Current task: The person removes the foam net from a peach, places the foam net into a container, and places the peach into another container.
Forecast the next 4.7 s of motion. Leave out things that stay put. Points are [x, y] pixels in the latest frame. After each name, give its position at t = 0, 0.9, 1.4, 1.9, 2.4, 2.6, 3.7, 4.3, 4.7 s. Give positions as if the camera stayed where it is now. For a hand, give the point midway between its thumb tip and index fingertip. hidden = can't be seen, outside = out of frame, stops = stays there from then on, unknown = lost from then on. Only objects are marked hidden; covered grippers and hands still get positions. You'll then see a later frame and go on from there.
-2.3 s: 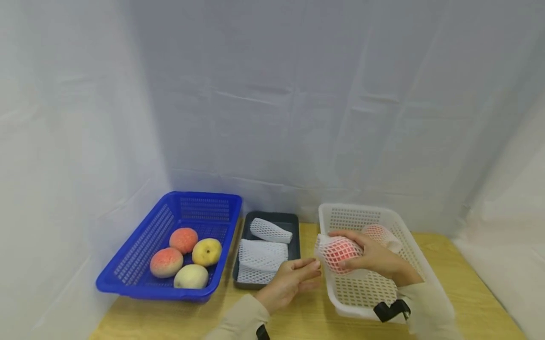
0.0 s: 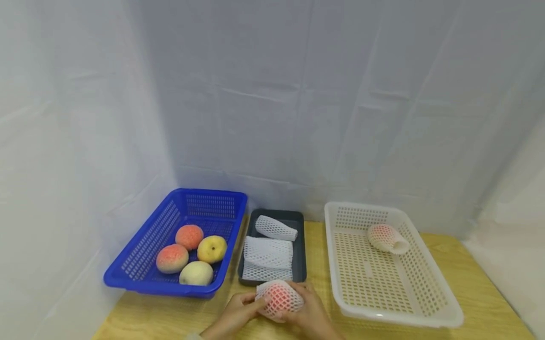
left hand: [262, 293] [261, 293] [253, 291] [251, 276] [224, 242] [211, 238] [221, 242] [250, 275] [256, 289]
right hand: [275, 292] [276, 292] [278, 288] [285, 269] [315, 246] [328, 241] [321, 247] [278, 275] [270, 291]

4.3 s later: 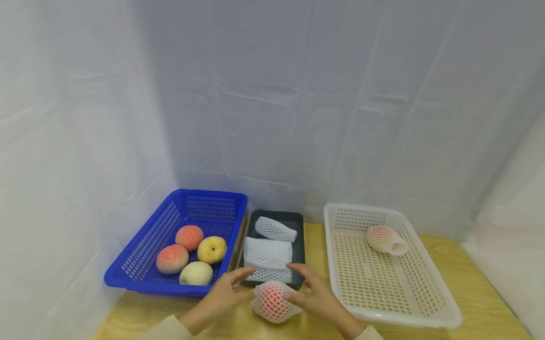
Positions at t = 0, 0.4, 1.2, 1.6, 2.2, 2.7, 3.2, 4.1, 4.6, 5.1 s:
pink peach: [274, 301] [273, 300] [274, 302] [277, 295] [284, 280] [287, 271] [279, 275] [273, 271] [258, 254] [232, 226]
white foam net: [276, 301] [274, 300] [273, 302] [275, 295] [282, 280] [287, 271] [284, 274] [281, 270] [276, 254] [280, 225]
left hand: [250, 276] [255, 290] [261, 292] [261, 285] [260, 266] [251, 259] [259, 267] [258, 266] [246, 247] [223, 220]
right hand: [278, 275] [270, 291] [268, 295] [269, 289] [275, 273] [280, 264] [281, 264] [285, 261] [285, 244] [286, 221]

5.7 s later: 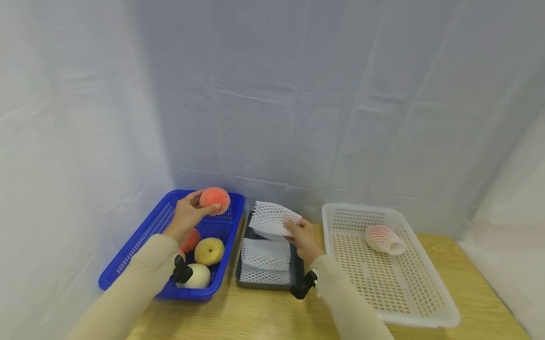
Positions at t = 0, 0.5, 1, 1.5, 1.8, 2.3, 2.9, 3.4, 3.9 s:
pink peach: [215, 201] [214, 210] [216, 224] [218, 230] stops
white foam net: [273, 220] [270, 237] [268, 246] stops
left hand: [207, 197] [207, 205] [209, 219] [210, 225] [210, 225] [210, 224] [207, 223] [207, 218] [228, 212]
right hand: [278, 219] [275, 237] [273, 247] [273, 248] [272, 248] [272, 248] [276, 238] [276, 230] [291, 213]

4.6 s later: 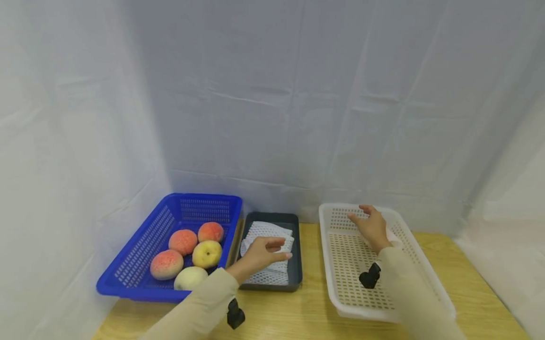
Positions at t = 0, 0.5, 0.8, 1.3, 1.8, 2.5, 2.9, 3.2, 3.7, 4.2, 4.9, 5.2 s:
pink peach: hidden [375, 236] [376, 236] [374, 237] [373, 238] [375, 236] [374, 226] [374, 216] [363, 217] [346, 229] [310, 259] [298, 267]
white foam net: [393, 240] [375, 237] [375, 236] [372, 237] [370, 237] [372, 235] [370, 225] [370, 215] [359, 215] [340, 227] [305, 259] [294, 267]
left hand: [281, 244] [311, 268] [320, 277] [323, 282] [323, 282] [323, 282] [323, 283] [324, 283] [321, 280] [300, 251] [290, 248] [284, 255]
right hand: [345, 208] [366, 222] [365, 226] [361, 234] [359, 233] [364, 232] [362, 222] [362, 212] [351, 212] [330, 225] [297, 255] [287, 263]

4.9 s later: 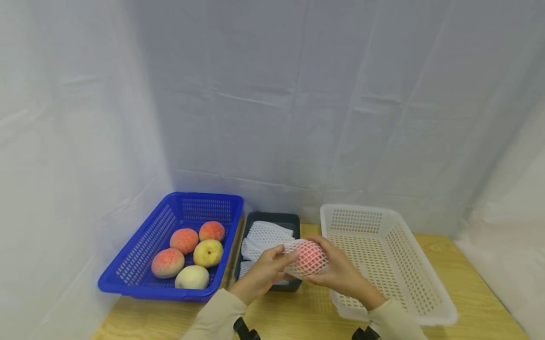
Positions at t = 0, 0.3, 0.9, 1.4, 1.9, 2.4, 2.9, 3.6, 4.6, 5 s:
pink peach: [311, 258] [298, 266] [284, 287] [282, 302] stops
white foam net: [306, 258] [295, 266] [282, 287] [280, 302] stops
left hand: [290, 247] [285, 254] [270, 277] [265, 295] [263, 297] [264, 297] [262, 296] [250, 265] [212, 241] [211, 238]
right hand: [298, 254] [287, 263] [277, 282] [274, 296] [273, 293] [274, 293] [276, 291] [289, 265] [338, 249] [338, 250]

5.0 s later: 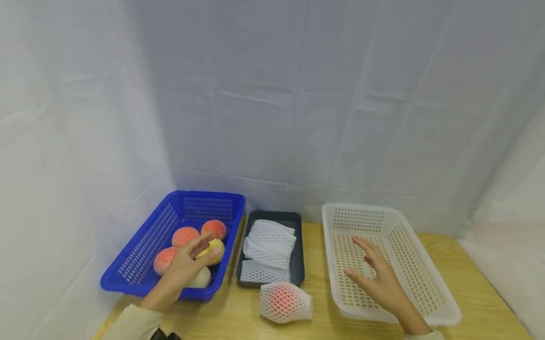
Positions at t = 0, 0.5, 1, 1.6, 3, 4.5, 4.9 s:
pink peach: [282, 301] [282, 301] [282, 301] [282, 301] [287, 281] [295, 266] [289, 266]
white foam net: [285, 302] [285, 302] [285, 302] [281, 301] [284, 280] [294, 267] [291, 268]
left hand: [212, 237] [234, 243] [259, 268] [260, 286] [270, 268] [267, 259] [266, 262]
right hand: [340, 250] [316, 255] [281, 276] [275, 293] [278, 274] [287, 259] [286, 259]

